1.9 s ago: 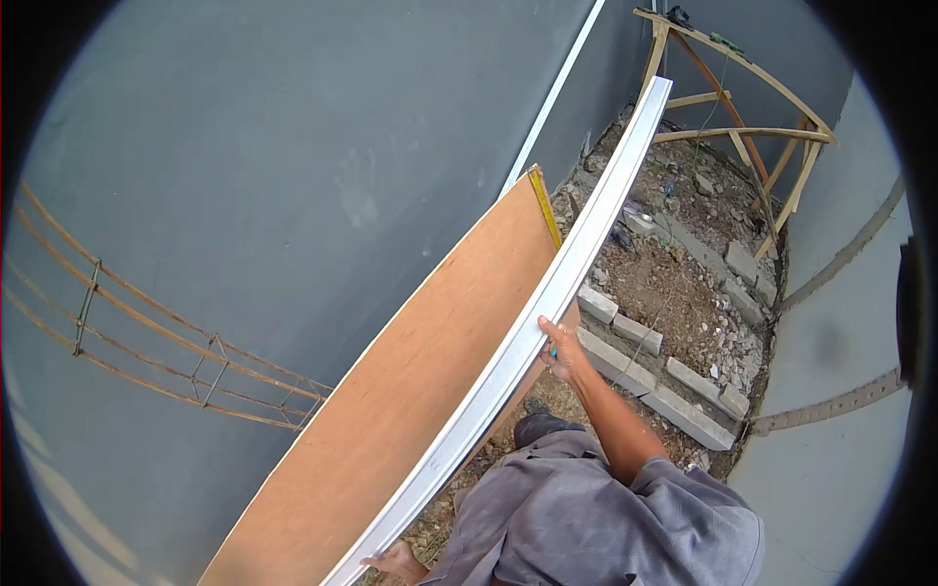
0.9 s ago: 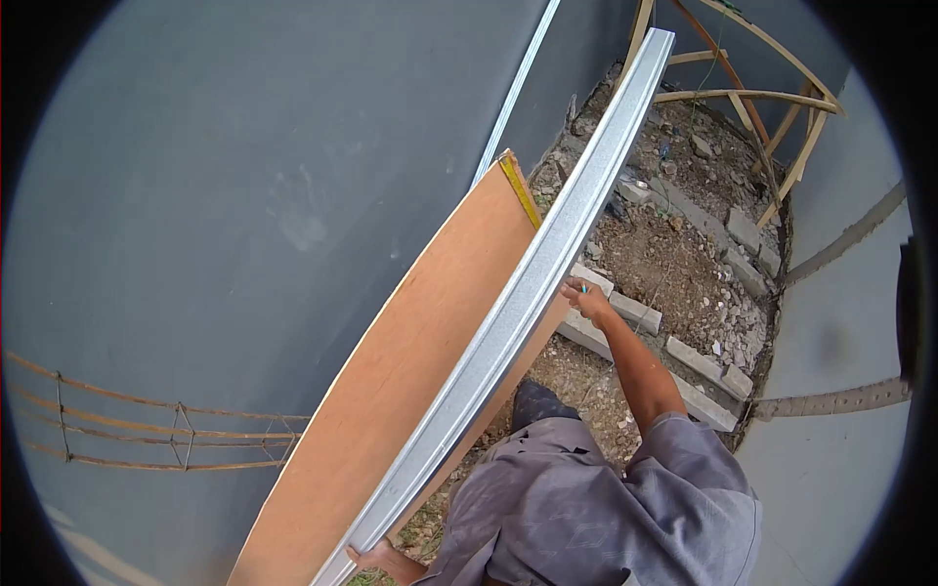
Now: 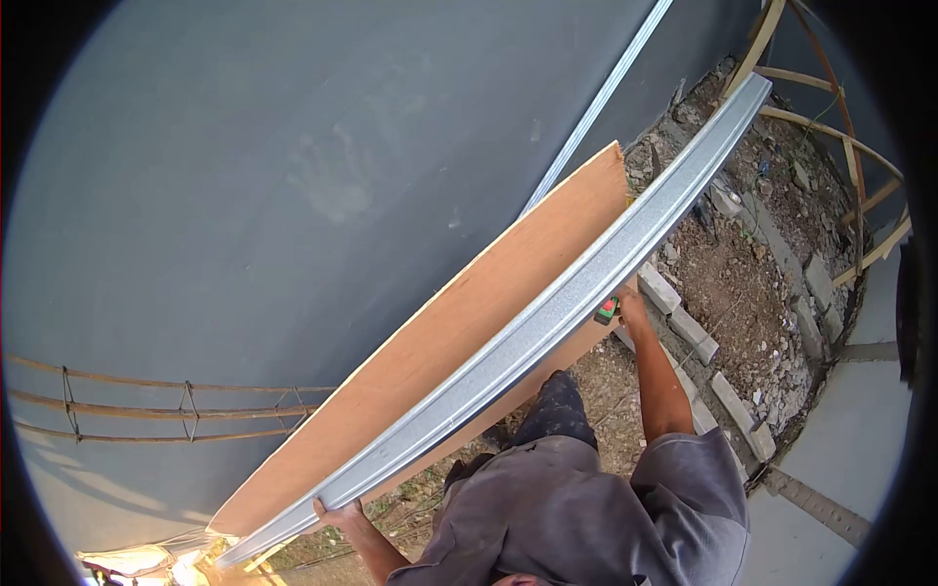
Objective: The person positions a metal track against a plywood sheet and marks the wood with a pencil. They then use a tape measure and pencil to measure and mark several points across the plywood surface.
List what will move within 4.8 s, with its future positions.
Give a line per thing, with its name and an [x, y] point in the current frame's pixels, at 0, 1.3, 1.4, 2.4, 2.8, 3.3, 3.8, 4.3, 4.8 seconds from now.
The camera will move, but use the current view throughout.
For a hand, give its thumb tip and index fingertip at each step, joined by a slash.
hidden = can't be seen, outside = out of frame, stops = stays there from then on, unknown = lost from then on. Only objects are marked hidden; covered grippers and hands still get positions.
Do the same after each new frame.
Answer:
long silver metal track: [469, 388] [372, 454] [380, 449] [374, 431] stops
green and black tape measure: [607, 311] [306, 567] [308, 567] [290, 573] [172, 442] [147, 334] [145, 368] [171, 368] [172, 378]
left hand: [312, 499]/[316, 485] [335, 475]/[346, 457] [343, 466]/[356, 455] [327, 456]/[335, 442] stops
right hand: [615, 288]/[608, 294] [398, 502]/[430, 487] [402, 503]/[431, 491] [515, 404]/[532, 390] [215, 333]/[214, 315] [159, 378]/[154, 355] [147, 397]/[145, 365] [160, 401]/[161, 374] [159, 400]/[156, 380]

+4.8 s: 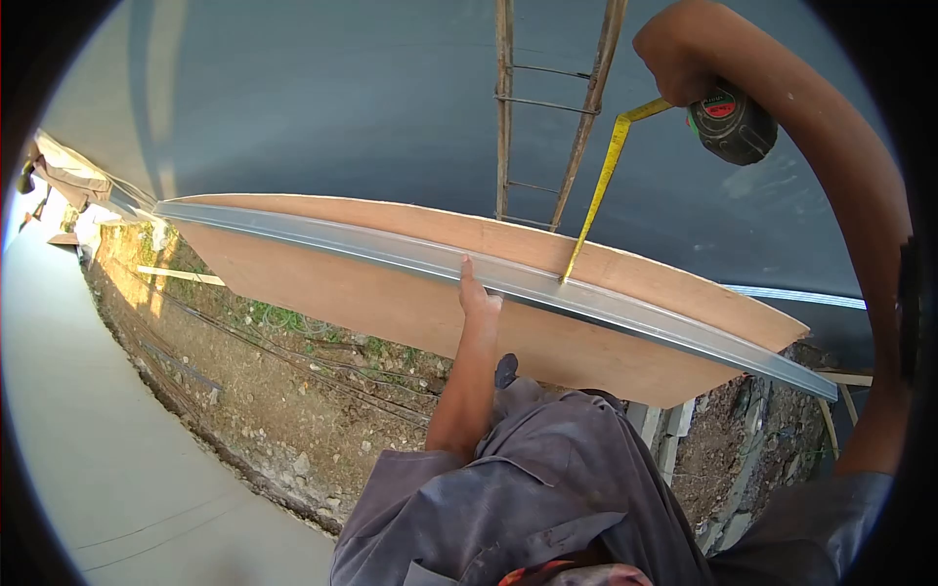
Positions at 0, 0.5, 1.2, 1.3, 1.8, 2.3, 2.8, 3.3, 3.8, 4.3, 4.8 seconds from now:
long silver metal track: [525, 284] [531, 286] [535, 291] [536, 291] [535, 293] [536, 296] [533, 299] [532, 297] [533, 298] [533, 300] [551, 305]
green and black tape measure: [733, 125] [716, 117] [715, 135] [716, 139] [712, 148] [708, 159] [706, 169] [709, 163] [710, 166] [706, 166] [682, 192]
right hand: [690, 90]/[688, 78] [693, 107]/[695, 99] [691, 115]/[693, 108] [691, 115]/[693, 108] [695, 120]/[695, 116] [690, 124]/[691, 122] [687, 136]/[693, 136] [690, 136]/[697, 132] [688, 137]/[698, 135] [688, 133]/[694, 133] [677, 152]/[671, 142]

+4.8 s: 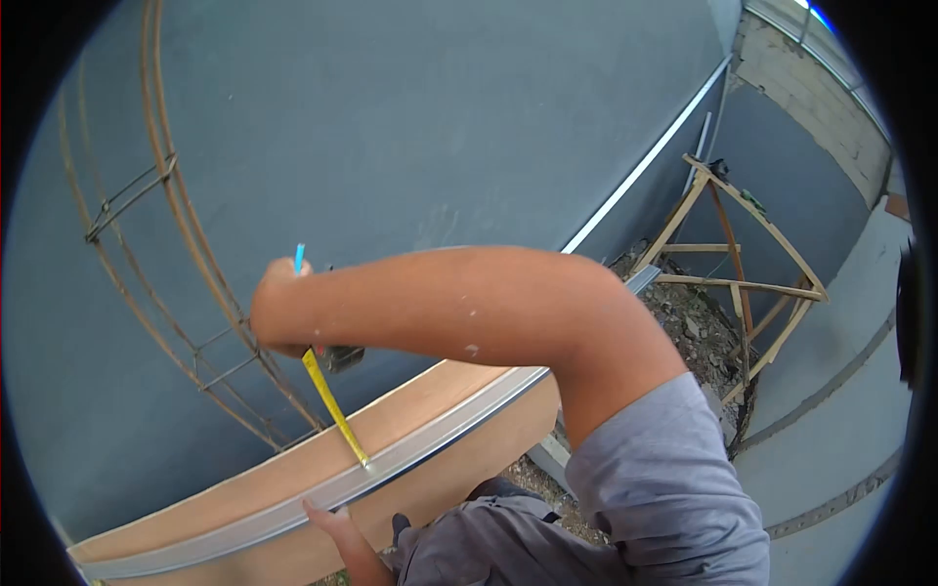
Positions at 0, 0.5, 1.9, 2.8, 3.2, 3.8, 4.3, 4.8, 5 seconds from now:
long silver metal track: [378, 469] [376, 470] [356, 482] [358, 482] [363, 485] [365, 486] [365, 485] [400, 463] [402, 461]
green and black tape measure: [342, 356] [366, 354] [364, 328] [366, 335] [367, 344] [367, 359] [368, 363] [359, 380] [360, 381]
light blue pencil: [299, 258] [324, 255] hidden [310, 252] [311, 260] [308, 277] [314, 280] [312, 294] [313, 293]
right hand: [315, 335]/[310, 328] [335, 336]/[337, 324] [322, 324]/[315, 309] [325, 332]/[318, 317] [326, 342]/[317, 329] [327, 352]/[320, 340] [326, 357]/[322, 345] [327, 366]/[332, 354] [328, 365]/[332, 353]

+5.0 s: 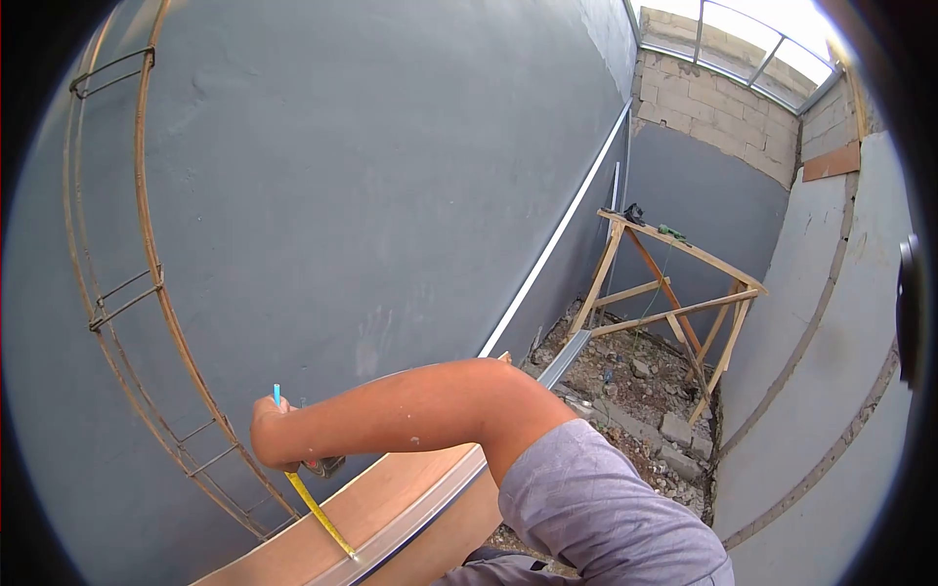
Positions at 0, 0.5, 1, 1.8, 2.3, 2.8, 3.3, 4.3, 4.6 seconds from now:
long silver metal track: [381, 545] [380, 546] [381, 546] [351, 570] [350, 570] [350, 569] [351, 571] [350, 571] [340, 566]
green and black tape measure: [327, 466] [326, 466] [326, 468] [338, 456] [336, 456] [335, 458] [345, 459] [365, 462] [435, 453]
light blue pencil: [277, 394] [278, 395] [277, 396] [291, 389] [288, 389] [287, 389] [299, 391] [323, 394] hidden

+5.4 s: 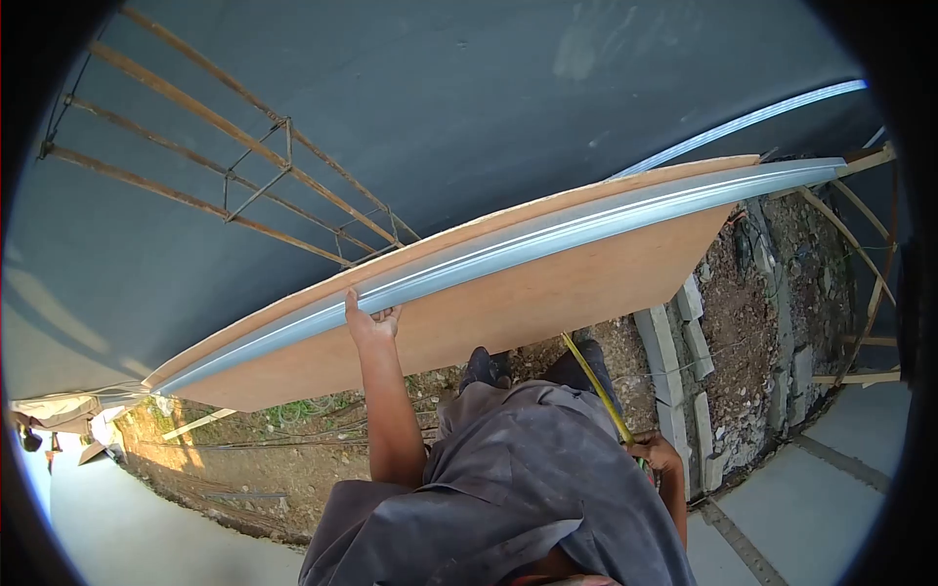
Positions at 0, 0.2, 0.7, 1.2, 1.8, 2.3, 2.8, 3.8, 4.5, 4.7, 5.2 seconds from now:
long silver metal track: [454, 264] [456, 263] [442, 260] [447, 259] [437, 263] [440, 264] [434, 266] [403, 273] [407, 272] [407, 272] [422, 265]
green and black tape measure: [645, 466] [629, 445] [544, 399] [506, 404] [506, 402] hidden hidden hidden hidden hidden hidden
light blue pencil: hidden hidden hidden hidden hidden hidden [515, 336] [531, 275] [531, 275] [534, 277] [545, 259]
left hand: [346, 287]/[363, 287] [345, 286]/[362, 289] [336, 270]/[360, 281] [338, 268]/[358, 279] [341, 270]/[356, 278] [337, 269]/[356, 277] [336, 272]/[354, 277] [334, 279]/[355, 282] [334, 273]/[353, 283] stops
right hand: [624, 449]/[624, 448] [609, 423]/[615, 422] [528, 376]/[539, 380] [498, 397]/[516, 398] [490, 409]/[505, 406] [488, 389]/[498, 390] [519, 310]/[512, 315] [539, 240]/[533, 261] [540, 243]/[533, 259] [538, 244]/[531, 259] [533, 246]/[531, 258]

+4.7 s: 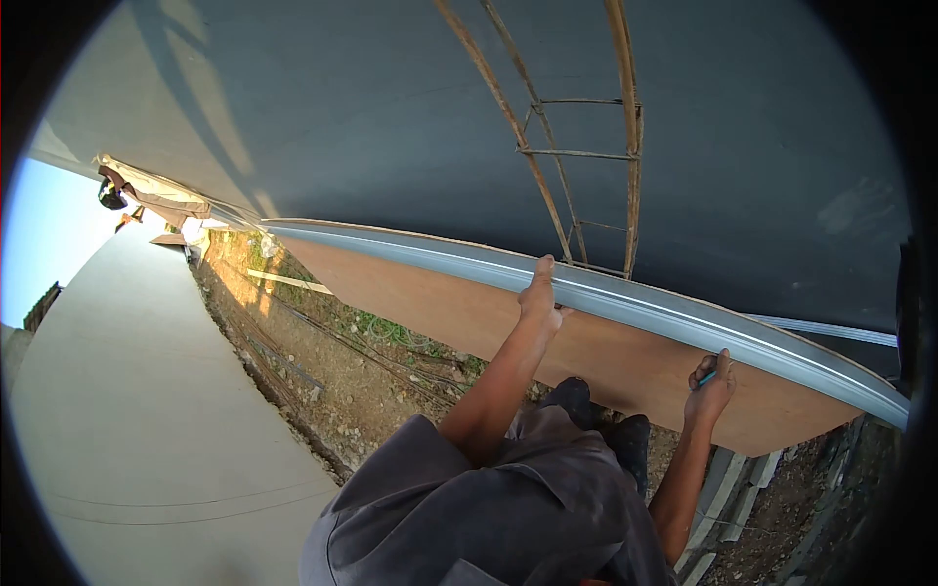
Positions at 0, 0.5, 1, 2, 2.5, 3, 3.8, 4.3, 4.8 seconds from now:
long silver metal track: [613, 300] [630, 303] [644, 305] [630, 301] [630, 300] [635, 306] [609, 416] [620, 444] [611, 435]
green and black tape measure: hidden hidden hidden hidden hidden hidden [612, 470] [637, 525] [621, 516]
light blue pencil: [706, 377] [723, 369] [705, 385] [662, 349] [641, 335] [601, 418] [617, 469] [651, 528] [628, 526]
left hand: [547, 255]/[547, 270] [550, 255]/[549, 267] [549, 252]/[551, 264] [549, 252]/[552, 262] [549, 252]/[554, 264] [547, 258]/[554, 268] [546, 368]/[548, 373] [576, 411]/[573, 417] [586, 410]/[579, 420]
right hand: [726, 352]/[714, 361] [722, 350]/[714, 360] [717, 364]/[709, 365] [662, 334]/[651, 342] [642, 329]/[633, 336] [593, 423]/[603, 418] [606, 480]/[621, 472] [637, 534]/[651, 531] [616, 526]/[632, 522]

